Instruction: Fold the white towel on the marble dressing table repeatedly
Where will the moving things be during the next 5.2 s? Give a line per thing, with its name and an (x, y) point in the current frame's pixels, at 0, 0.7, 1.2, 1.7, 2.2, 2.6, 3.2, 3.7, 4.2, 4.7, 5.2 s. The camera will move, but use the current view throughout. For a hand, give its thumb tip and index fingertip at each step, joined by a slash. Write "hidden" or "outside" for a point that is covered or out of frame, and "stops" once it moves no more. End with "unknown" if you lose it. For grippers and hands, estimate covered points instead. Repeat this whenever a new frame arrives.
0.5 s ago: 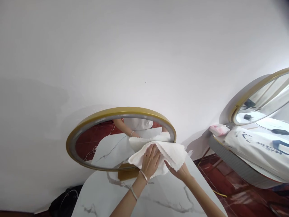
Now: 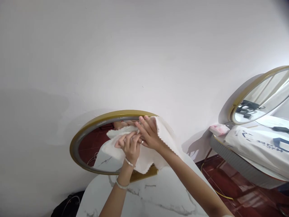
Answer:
white towel: (144, 149) (162, 158) (161, 183) (174, 209) outside outside (191, 215) (198, 179) (238, 215) (193, 201) (188, 201)
left hand: (137, 137)/(142, 134) (169, 142)/(176, 140) (167, 195)/(174, 195) (152, 209)/(154, 211) outside (157, 213)/outside (153, 208)/(147, 208) (161, 183)/(156, 182) outside (158, 173)/(160, 171) (170, 177)/(164, 167)
right hand: (136, 137)/(134, 123) (174, 150)/(175, 143) (185, 197)/(178, 194) (201, 215)/(196, 213) outside outside (222, 196)/(219, 194) (230, 161)/(223, 160) outside (197, 160)/(197, 162) (184, 176)/(181, 165)

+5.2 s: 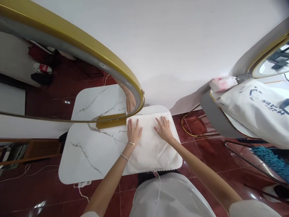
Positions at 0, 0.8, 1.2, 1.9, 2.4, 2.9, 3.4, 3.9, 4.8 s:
white towel: (152, 143) (151, 138) (149, 128) (153, 134) (153, 128) (152, 130) (149, 140) (147, 143) (121, 151)
left hand: (142, 128)/(138, 120) (141, 123)/(138, 116) (142, 110)/(140, 107) (151, 132)/(149, 123) (152, 140)/(147, 129) (150, 146)/(146, 135) (148, 155)/(144, 143) (124, 126)/(125, 125) (114, 133)/(110, 126)
right hand: (155, 127)/(156, 118) (151, 122)/(152, 113) (149, 114)/(150, 105) (157, 131)/(159, 121) (159, 132)/(160, 122) (157, 141)/(159, 129) (155, 149)/(157, 136) unknown

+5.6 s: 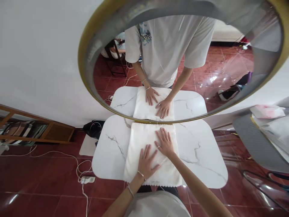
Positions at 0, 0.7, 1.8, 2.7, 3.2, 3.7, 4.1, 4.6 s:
white towel: (152, 154) (125, 154) (121, 138) hidden hidden (110, 186) (138, 81) (169, 78)
left hand: (158, 164)/(157, 150) (123, 134)/(120, 127) (117, 136)/(113, 129) unknown
right hand: (156, 141)/(156, 131) (130, 139)/(131, 129) (125, 126)/(126, 118) unknown

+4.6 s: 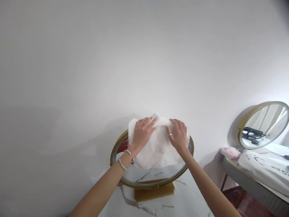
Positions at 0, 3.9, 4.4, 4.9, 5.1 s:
white towel: (157, 142) (150, 169) (150, 178) (163, 137) (173, 147)
left hand: (155, 128)/(157, 120) (145, 170)/(139, 160) (148, 181)/(147, 170) (174, 133)/(172, 121) (186, 147)/(189, 138)

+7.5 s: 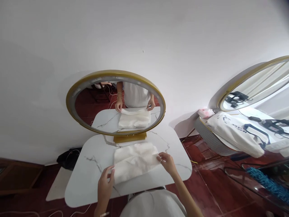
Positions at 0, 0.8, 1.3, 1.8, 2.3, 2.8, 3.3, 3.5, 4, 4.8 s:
white towel: (135, 162) (136, 163) (153, 143) (171, 176) (167, 162) (166, 158) (162, 153) (159, 145) (163, 159) (162, 152)
left hand: (114, 170)/(114, 168) (121, 183)/(119, 189) (122, 146)/(121, 148) (132, 161)/(134, 167) (147, 145)/(148, 145) (149, 143)/(145, 137) (154, 139)/(149, 133) (153, 131)/(148, 127) (156, 143)/(156, 136) (157, 158)/(157, 148)
right hand: (156, 156)/(157, 158) (158, 154)/(159, 155) (183, 138)/(185, 136) (211, 157)/(214, 157) (179, 138)/(180, 139) (173, 131)/(174, 130) (161, 140)/(160, 133) (159, 133)/(159, 127) (162, 143)/(163, 135) (169, 151)/(168, 143)

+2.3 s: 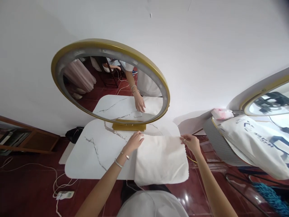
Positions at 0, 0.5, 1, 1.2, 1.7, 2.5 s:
white towel: (161, 159) (161, 154) (159, 148) (158, 139) (159, 154) (159, 147)
left hand: (143, 138)/(145, 137) (146, 136)/(144, 129) (153, 132)/(149, 125) (154, 124)/(149, 119) (154, 137)/(155, 129) (153, 152)/(153, 142)
right hand: (180, 137)/(181, 138) (175, 129)/(176, 127) (160, 135)/(161, 128) (159, 127)/(161, 121) (161, 138)/(163, 130) (166, 147)/(167, 139)

